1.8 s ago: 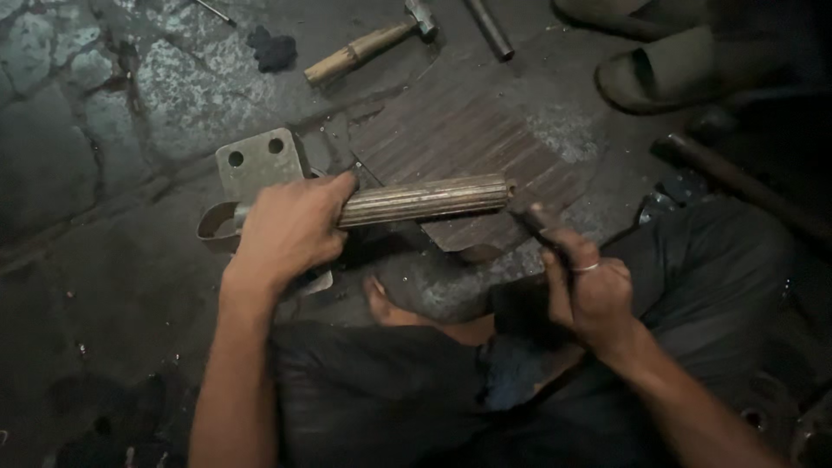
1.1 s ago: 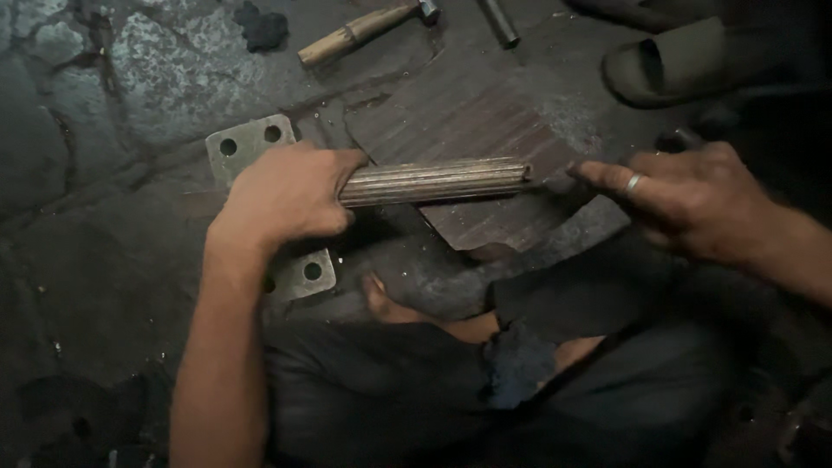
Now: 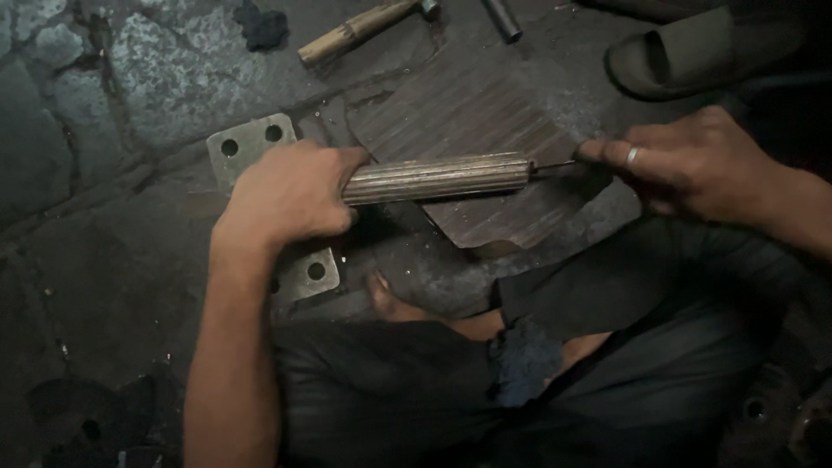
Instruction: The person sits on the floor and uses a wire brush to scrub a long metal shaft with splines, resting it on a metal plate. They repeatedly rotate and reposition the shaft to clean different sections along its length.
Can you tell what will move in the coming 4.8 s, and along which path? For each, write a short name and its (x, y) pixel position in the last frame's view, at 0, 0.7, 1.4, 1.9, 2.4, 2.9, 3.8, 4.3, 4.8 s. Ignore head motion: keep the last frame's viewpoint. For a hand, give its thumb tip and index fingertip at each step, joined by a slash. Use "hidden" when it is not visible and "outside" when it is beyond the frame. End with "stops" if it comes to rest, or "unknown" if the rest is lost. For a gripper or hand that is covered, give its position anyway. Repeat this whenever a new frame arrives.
splined metal shaft: (361, 186) (387, 188) (365, 188) (370, 183) (377, 180) (379, 172) (382, 168) stops
flat dark metal file: (575, 161) (558, 166) (408, 359) (420, 368) (556, 242) (557, 196) (550, 168) (547, 166) (495, 167)
left hand: (337, 203)/(355, 175) (337, 212)/(313, 146) (210, 156)/(249, 137) (228, 157)/(257, 137) (233, 152)/(255, 138) (218, 126)/(234, 131) (218, 111)/(230, 130) (222, 116)/(230, 135) (227, 118)/(233, 133)
right hand: (640, 175)/(587, 147) (629, 187)/(569, 148) (422, 377)/(412, 361) (439, 379)/(431, 364) (560, 263)/(566, 246) (583, 214)/(541, 182) (609, 193)/(555, 147) (598, 184)/(553, 152) (539, 181)/(500, 145)

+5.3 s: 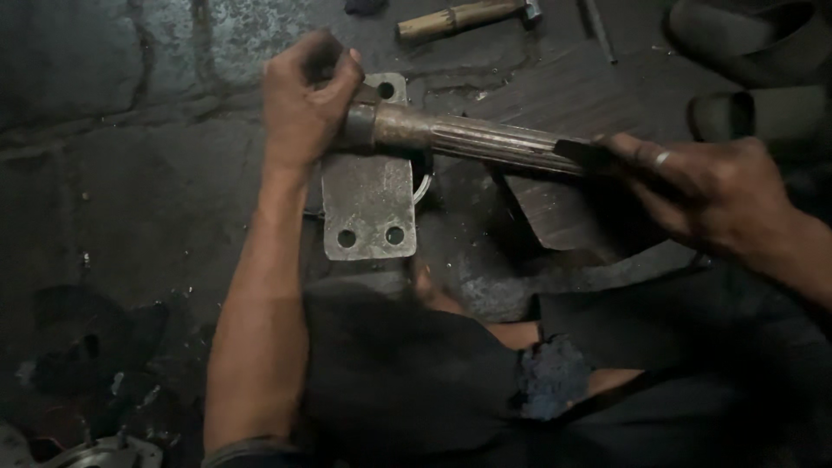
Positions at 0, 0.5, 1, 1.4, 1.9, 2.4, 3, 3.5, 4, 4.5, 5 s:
flat dark metal file: (603, 160) (590, 155) (538, 140) (515, 143) (598, 163) (588, 169) (544, 159) (483, 145) (573, 170) (634, 187) (645, 195)
left hand: (353, 53)/(344, 65) (353, 48)/(341, 64) (355, 46)/(345, 61) (356, 50)/(346, 65) (353, 49)/(346, 66) (354, 48)/(348, 66) (355, 51)/(350, 67) (358, 47)/(349, 62) (357, 49)/(348, 61) (365, 53)/(351, 70) (340, 47)/(318, 49)
right hand: (629, 179)/(613, 137) (616, 179)/(603, 135) (565, 166)/(541, 119) (540, 163)/(507, 117) (648, 163)/(592, 134) (657, 170)/(599, 156) (619, 154)/(555, 148) (545, 148)/(484, 128) (628, 178)/(573, 156) (703, 229)/(649, 178) (706, 211)/(652, 180)

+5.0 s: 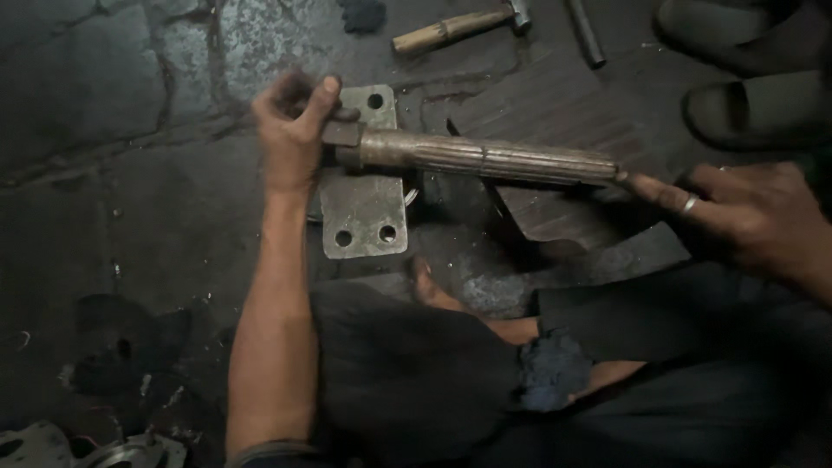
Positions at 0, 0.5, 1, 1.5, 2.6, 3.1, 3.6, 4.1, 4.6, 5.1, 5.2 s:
flat dark metal file: (629, 192) (626, 197) (568, 182) (503, 173) (528, 184) (517, 172) (594, 185) (585, 182) (600, 181) (595, 186) (571, 182)
left hand: (328, 78)/(312, 80) (332, 87)/(326, 111) (336, 90)/(332, 109) (334, 90)/(330, 108) (333, 87)/(328, 108) (330, 82)/(325, 99) (337, 87)/(330, 107) (337, 89)/(328, 110) (332, 90)/(328, 105) (331, 88)/(326, 105) (332, 79)/(325, 96)
right hand: (691, 204)/(633, 177) (681, 209)/(633, 187) (629, 194)/(567, 184) (567, 175)/(506, 175) (561, 208)/(544, 165) (540, 198)/(523, 148) (622, 213)/(595, 167) (621, 202)/(581, 165) (637, 212)/(603, 163) (626, 205)/(593, 166) (604, 200)/(566, 172)

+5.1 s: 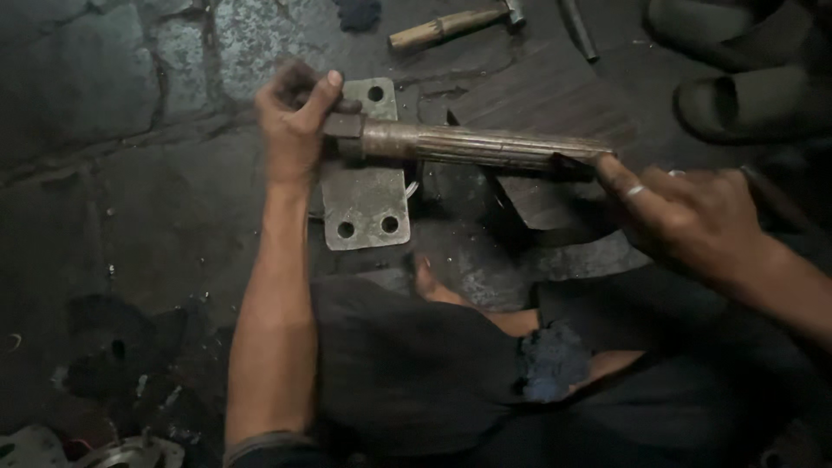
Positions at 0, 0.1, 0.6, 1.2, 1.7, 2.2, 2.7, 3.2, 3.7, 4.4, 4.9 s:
flat dark metal file: (595, 173) (572, 169) (524, 169) (477, 157) (475, 159) (460, 162) (538, 170) (562, 170) (611, 176) (590, 185) (622, 185)
right hand: (626, 192)/(594, 153) (605, 187)/(568, 158) (555, 198)/(532, 154) (524, 181)/(486, 141) (524, 172)/(479, 143) (522, 175)/(471, 153) (602, 183)/(543, 169) (639, 183)/(574, 172) (681, 198)/(616, 172) (643, 205)/(601, 177) (685, 195)/(638, 175)

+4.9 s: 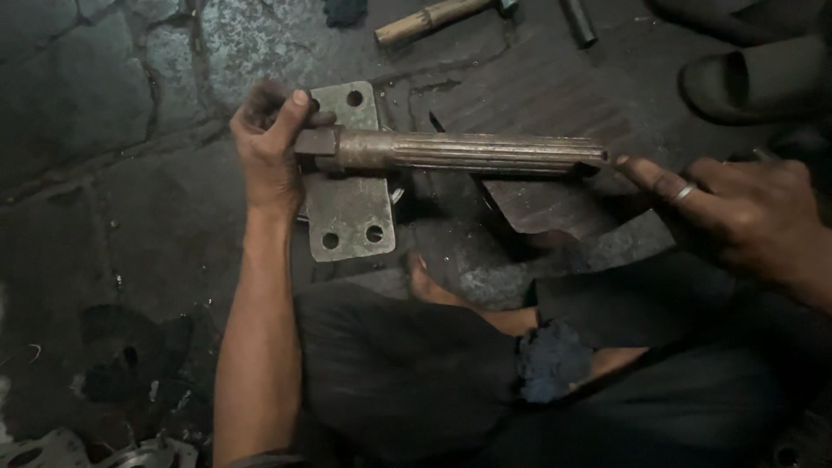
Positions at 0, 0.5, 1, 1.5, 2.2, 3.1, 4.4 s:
flat dark metal file: (616, 179) (628, 179) (595, 172) (566, 164) (551, 164) (582, 160) (527, 162)
right hand: (685, 189)/(632, 170) (687, 207)/(640, 167) (681, 187)/(626, 155) (607, 195)/(584, 149) (583, 191)/(566, 148) (653, 176)/(595, 148) (601, 118)/(536, 137)

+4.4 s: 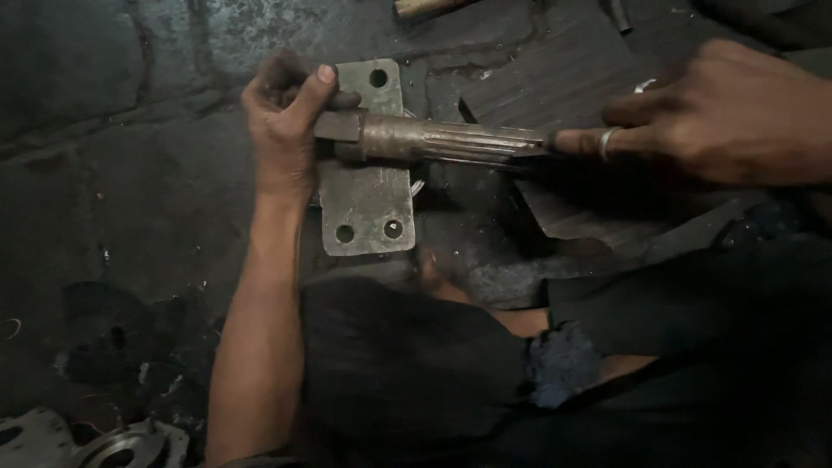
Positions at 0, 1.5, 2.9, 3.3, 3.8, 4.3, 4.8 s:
splined metal shaft: (472, 143) (475, 141) (471, 162) (475, 162) (477, 159) stops
flat dark metal file: (556, 159) (574, 156) (640, 195) (655, 195) (633, 184) (518, 172) (601, 178)
left hand: (329, 72)/(320, 85) (328, 72)/(323, 81) (310, 148)/(334, 110) (308, 147)/(334, 112) (311, 130)/(334, 109) (307, 115)/(333, 105) (310, 123)/(337, 111)
right hand: (642, 116)/(568, 132) (666, 160)/(589, 135) (715, 213)/(654, 183) (717, 218)/(649, 199) (701, 200)/(627, 183) (583, 192)/(512, 166) (688, 205)/(608, 179)

